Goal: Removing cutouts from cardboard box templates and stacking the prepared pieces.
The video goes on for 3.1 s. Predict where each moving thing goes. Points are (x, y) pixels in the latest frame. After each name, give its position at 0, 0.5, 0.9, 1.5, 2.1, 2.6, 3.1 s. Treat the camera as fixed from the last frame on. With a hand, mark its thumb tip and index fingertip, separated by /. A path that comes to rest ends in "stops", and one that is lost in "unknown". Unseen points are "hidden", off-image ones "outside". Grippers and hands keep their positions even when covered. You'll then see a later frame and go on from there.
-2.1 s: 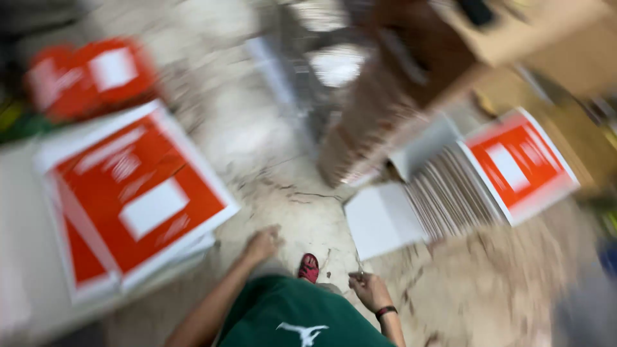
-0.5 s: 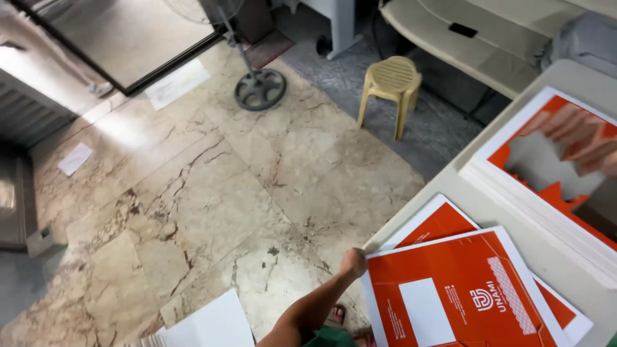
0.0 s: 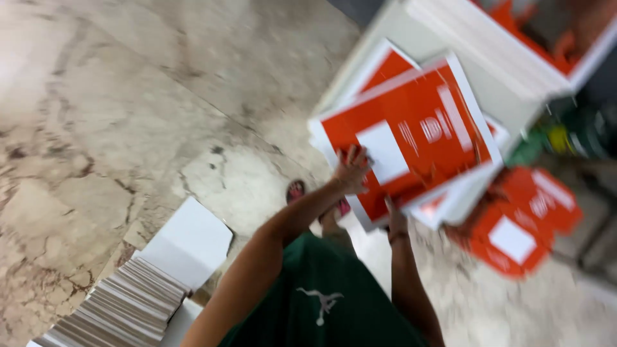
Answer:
red printed cardboard sheet with white border frame: (405, 138) (418, 142) (411, 148) (412, 149) (433, 146) (410, 140) (373, 146)
left hand: (368, 187)/(372, 158) (375, 203)/(390, 164) (377, 204)/(391, 163) (364, 183)/(390, 161) (363, 183)/(387, 143) (339, 126)/(327, 109) (303, 195)/(302, 193)
right hand: (385, 194)/(385, 204) (384, 198)/(387, 213) (385, 196)/(384, 211) (387, 209)/(378, 207) (379, 215)/(369, 216) (361, 233)/(370, 202) (402, 200)/(408, 207)

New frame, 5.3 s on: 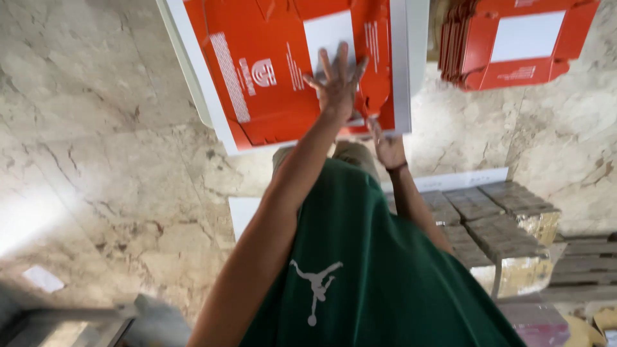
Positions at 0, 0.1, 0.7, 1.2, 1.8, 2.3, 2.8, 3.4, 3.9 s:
red printed cardboard sheet with white border frame: (294, 63) (292, 54) (305, 62) (301, 72) (305, 59) (309, 58) (313, 64) (308, 67) (301, 59)
left hand: (327, 91)/(369, 53) (336, 93)/(368, 56) (319, 122)/(326, 64) (308, 113)/(332, 70) (291, 91)/(322, 48) (297, 90)/(318, 53) (297, 88)/(321, 47) (248, 117)/(210, 112) (245, 112)/(212, 104)
right hand: (390, 121)/(374, 112) (377, 118)/(379, 110) (342, 129)/(338, 120) (336, 119)/(337, 117) (326, 111)/(324, 113) (354, 145)/(348, 122) (336, 140)/(338, 127) (332, 140)/(326, 140) (393, 81)/(409, 68)

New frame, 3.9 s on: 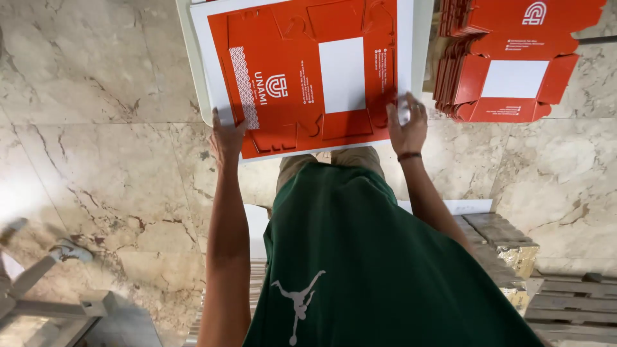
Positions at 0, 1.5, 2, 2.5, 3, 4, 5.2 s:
red printed cardboard sheet with white border frame: (304, 77) (309, 71) (305, 10) outside outside outside outside
red UNAMI box cutout: hidden hidden (307, 74) (307, 74) (307, 74) (307, 74) (327, 102)
left hand: (245, 120)/(214, 109) (219, 109)/(195, 96) (198, 66)/(163, 49) outside outside outside (255, 126)/(242, 100)
right hand: (388, 108)/(403, 98) (396, 80)/(414, 75) (414, 16)/(443, 5) outside outside outside (396, 113)/(411, 101)

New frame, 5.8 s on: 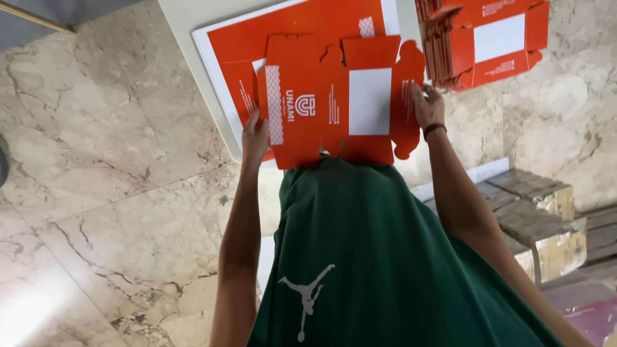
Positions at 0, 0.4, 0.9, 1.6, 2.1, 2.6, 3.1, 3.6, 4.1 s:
red UNAMI box cutout: (339, 101) (347, 100) (347, 83) (460, 57) (534, 1) (479, 15) outside stops
red printed cardboard sheet with white border: (260, 53) (260, 53) (260, 53) (260, 53) (260, 53) (260, 53) (260, 53) outside (281, 62)
left hand: (268, 119)/(258, 107) (267, 101)/(259, 95) (269, 97)/(262, 90) (405, 16)/outside outside (435, 87)/(437, 67) (263, 126)/(235, 121) (247, 131)/(238, 129) (259, 128)/(238, 125)
right hand: (412, 85)/(416, 86) (422, 87)/(420, 98) (425, 82)/(428, 93) (509, 82)/(501, 95) (539, 66)/(529, 76) (494, 63)/(494, 76) (484, 62)/(477, 69) (401, 81)/(411, 74) (398, 82)/(412, 70)

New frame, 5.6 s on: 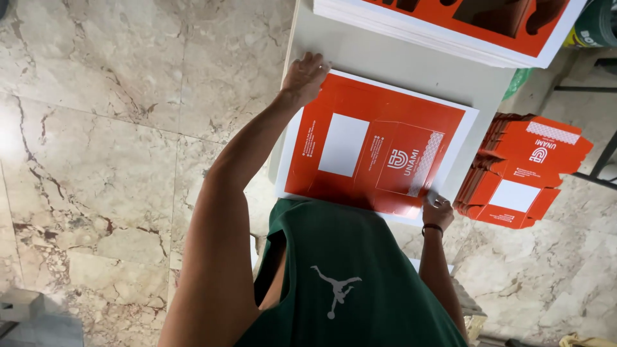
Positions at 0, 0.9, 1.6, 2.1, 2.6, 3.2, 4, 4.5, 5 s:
red printed cardboard sheet with white border: (374, 149) (373, 148) (370, 151) (369, 169) (367, 168) (363, 153) (372, 159) (365, 158) (362, 157)
left hand: (320, 86)/(326, 65) (324, 73)/(324, 65) (297, 189)/(301, 186) (295, 207)/(289, 201) (277, 199)/(270, 191) (394, 185)/(387, 152) (401, 209)/(411, 165) (397, 196)/(408, 161) (401, 149)/(419, 119)
right hand: (422, 194)/(436, 197) (422, 192)/(435, 194) (424, 192)/(435, 191) (422, 215)/(424, 219) (411, 228)/(410, 218) (412, 214)/(408, 218) (428, 200)/(417, 204) (434, 188)/(427, 189) (449, 127)/(445, 130)

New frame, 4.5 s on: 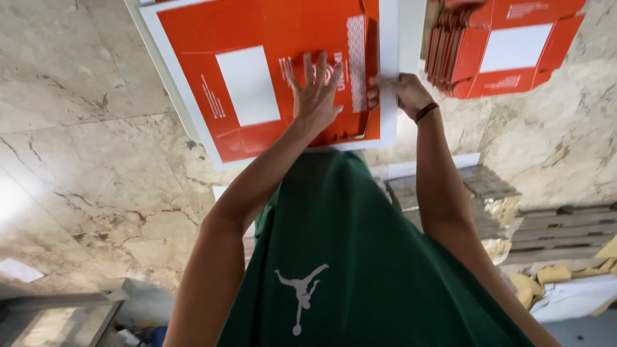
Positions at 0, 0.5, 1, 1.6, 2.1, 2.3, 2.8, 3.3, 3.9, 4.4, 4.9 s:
red printed cardboard sheet with white border: (275, 77) (280, 78) (284, 79) (284, 69) (295, 69) (297, 75) (304, 78) (305, 71) (300, 80) (293, 74) (302, 87)
left hand: (342, 108)/(338, 59) (325, 47)/outside (318, 85)/(351, 45) (291, 119)/(322, 97) (279, 131)/(331, 118) (301, 119)/(344, 119) (312, 132)/(347, 102) (313, 121)/(348, 105) (289, 125)/(319, 91) (277, 124)/(310, 96) (248, 124)/(282, 113)
right hand: (377, 83)/(372, 87) outside (354, 9)/(361, 29) (381, 144)/(371, 148) (329, 133)/(325, 145) (325, 133)/(323, 144) (329, 130)/(322, 126) (315, 132)/(317, 130) (310, 129)/(317, 126) (304, 138)/(295, 141) (253, 148)/(259, 162)

